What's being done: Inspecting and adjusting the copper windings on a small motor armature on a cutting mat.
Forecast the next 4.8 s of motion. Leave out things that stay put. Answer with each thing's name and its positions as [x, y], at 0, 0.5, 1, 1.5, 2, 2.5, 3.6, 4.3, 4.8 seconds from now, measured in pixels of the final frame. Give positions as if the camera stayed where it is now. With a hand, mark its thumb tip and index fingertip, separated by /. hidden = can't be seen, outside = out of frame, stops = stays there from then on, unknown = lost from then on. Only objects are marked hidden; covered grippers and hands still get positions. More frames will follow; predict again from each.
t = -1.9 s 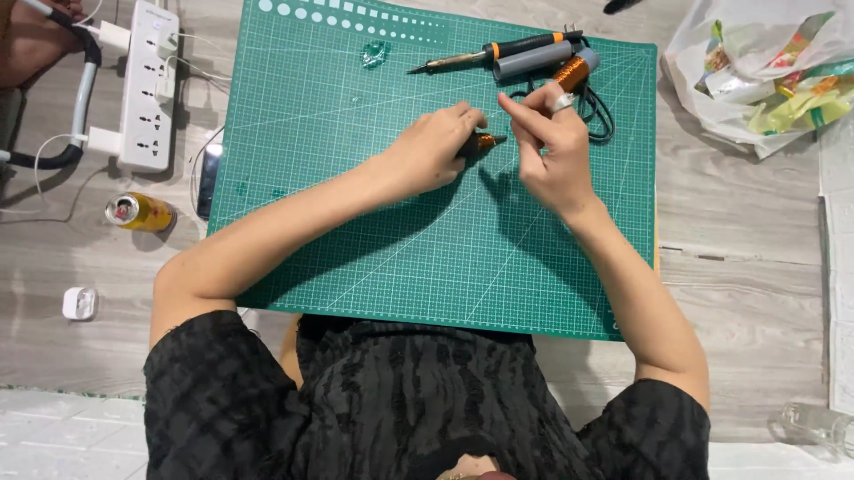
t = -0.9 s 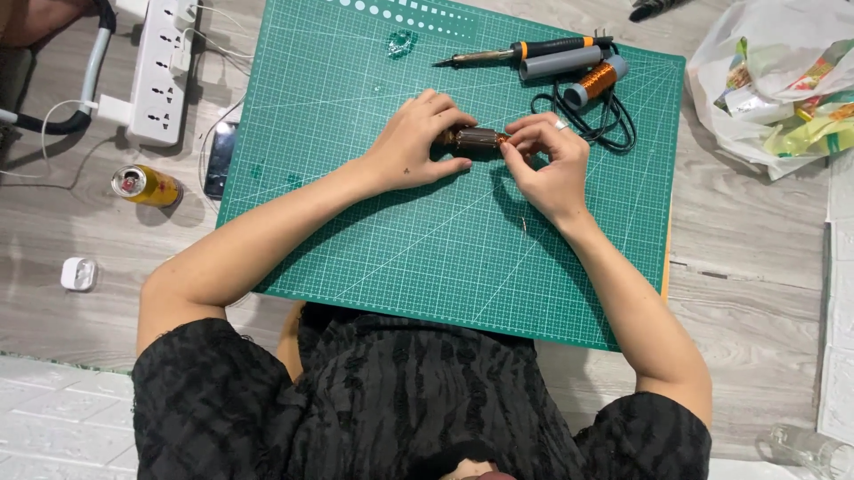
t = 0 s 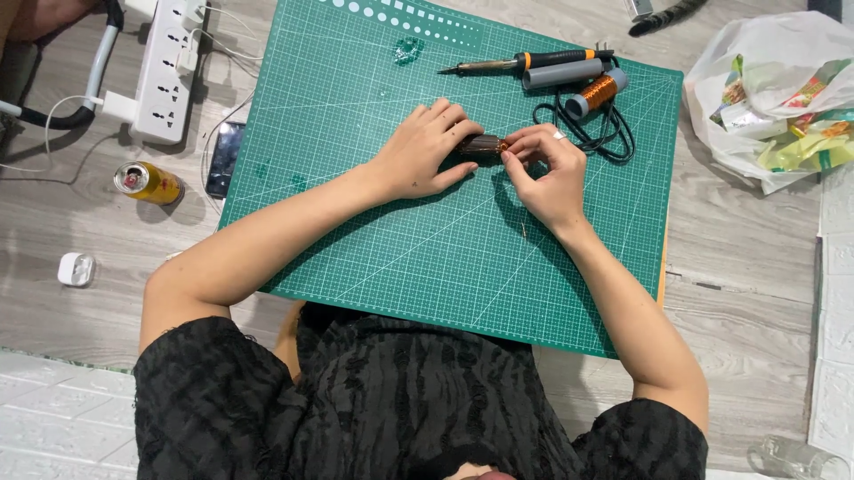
left hand: [476, 163]/[477, 133] [480, 161]/[477, 133] [481, 161]/[479, 135] [480, 160]/[478, 134] [480, 160]/[478, 135] [480, 160]/[478, 134] [481, 161]/[488, 128] [492, 161]/[494, 131] [488, 168]/[497, 123]

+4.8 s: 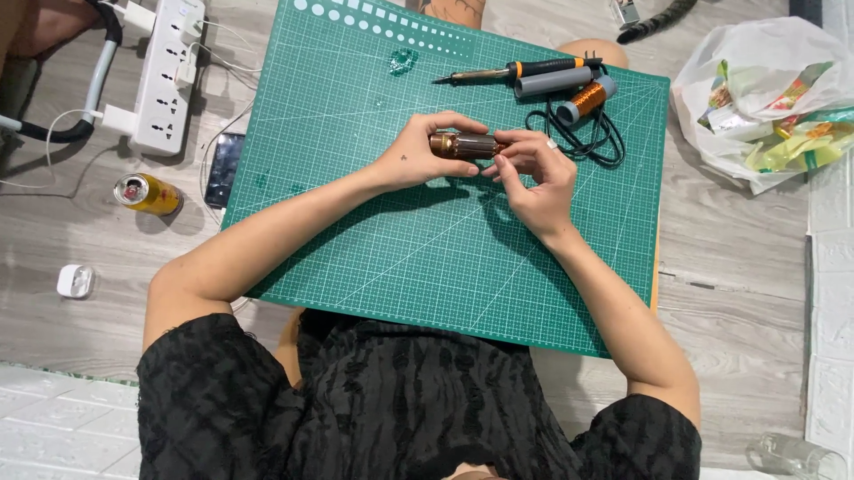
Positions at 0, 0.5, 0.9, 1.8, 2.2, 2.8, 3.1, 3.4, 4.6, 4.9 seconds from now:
small motor armature with copper windings: [471, 145] [473, 143] [475, 143] [473, 129] [455, 122] [474, 139] [473, 144] stops
left hand: [479, 173]/[487, 129] [464, 143]/[483, 129] [466, 143]/[483, 126] [468, 137]/[461, 115] [453, 101]/[477, 102] [468, 122]/[484, 128] [465, 115]/[485, 133] [467, 129]/[486, 140] [469, 159]/[489, 146] [471, 159]/[488, 145]
right hand: [500, 151]/[502, 153] [496, 149]/[498, 149] [496, 146]/[498, 149] [522, 146]/[525, 141] [508, 157]/[513, 156] [500, 158]/[495, 159] [501, 155]/[494, 156] [498, 152]/[493, 152] stops

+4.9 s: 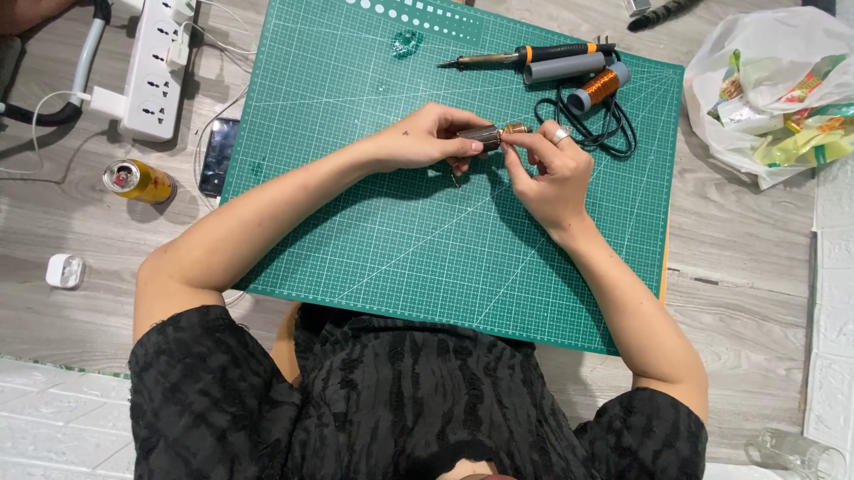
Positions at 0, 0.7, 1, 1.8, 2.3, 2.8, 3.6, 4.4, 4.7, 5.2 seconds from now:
small motor armature with copper windings: [480, 137] [480, 137] [482, 141] [480, 146] [482, 150] [483, 165] [482, 167] [481, 165] [484, 168] [481, 151]
left hand: [477, 146]/[494, 132] [481, 146]/[494, 129] [481, 146]/[493, 129] [482, 155]/[495, 134] [483, 158]/[497, 136] [486, 176]/[501, 155] [485, 178]/[485, 146] [481, 176]/[484, 139] [479, 178]/[481, 138] [483, 158]/[497, 137]
right hand: [508, 139]/[503, 136] [506, 140]/[500, 137] [509, 140]/[505, 137] [515, 143]/[515, 142] [514, 143]/[514, 140] [511, 146]/[514, 141] [511, 147]/[511, 149] [499, 147]/[499, 158] [496, 154]/[503, 149] [528, 132]/[530, 137]

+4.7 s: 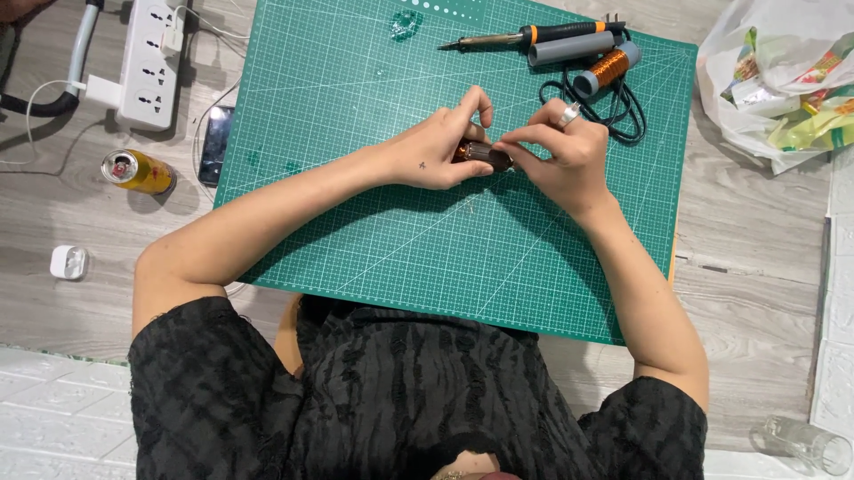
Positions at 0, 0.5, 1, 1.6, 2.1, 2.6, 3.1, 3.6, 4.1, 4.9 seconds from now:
small motor armature with copper windings: [487, 156] [484, 138] [483, 132] [484, 129] [484, 102] [487, 118] stops
left hand: [482, 167]/[484, 124] [486, 145]/[501, 123] [484, 140]/[500, 116] [486, 139]/[499, 114] [482, 104]/[497, 88] [486, 120]/[494, 89] [497, 140]/[492, 102] stops
right hand: [500, 142]/[507, 137] [534, 118]/[536, 124] [535, 122]/[543, 96] [524, 132]/[524, 137] [542, 123]/[542, 125] [509, 140]/[513, 140] [500, 144]/[506, 149] [497, 147]/[503, 150] [493, 149]/[502, 150] [490, 154]/[497, 152]

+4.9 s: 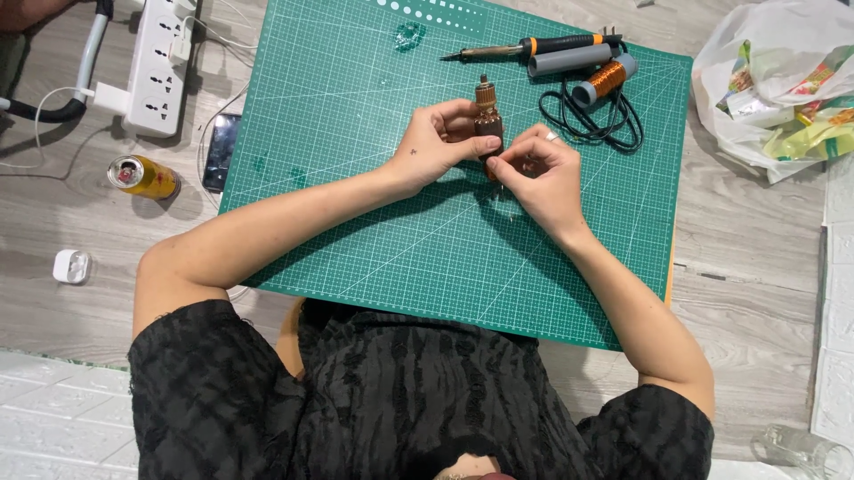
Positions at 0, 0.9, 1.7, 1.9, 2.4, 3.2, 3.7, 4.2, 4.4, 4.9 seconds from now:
left hand: [498, 142]/[494, 113] [494, 133]/[492, 108] [490, 130]/[491, 103] [485, 126]/[487, 99] [488, 129]/[487, 100] [485, 131]/[489, 102] [484, 127]/[486, 97] [482, 133]/[490, 102] [487, 139]/[497, 103] [487, 140]/[495, 103]
right hand: [490, 161]/[498, 159] [496, 152]/[499, 155] [495, 150]/[499, 150] [496, 150]/[499, 148] [496, 147]/[497, 149] [497, 150]/[497, 149] [496, 153]/[496, 154] [502, 150]/[502, 151] [505, 146]/[505, 147] [496, 155]/[500, 155]

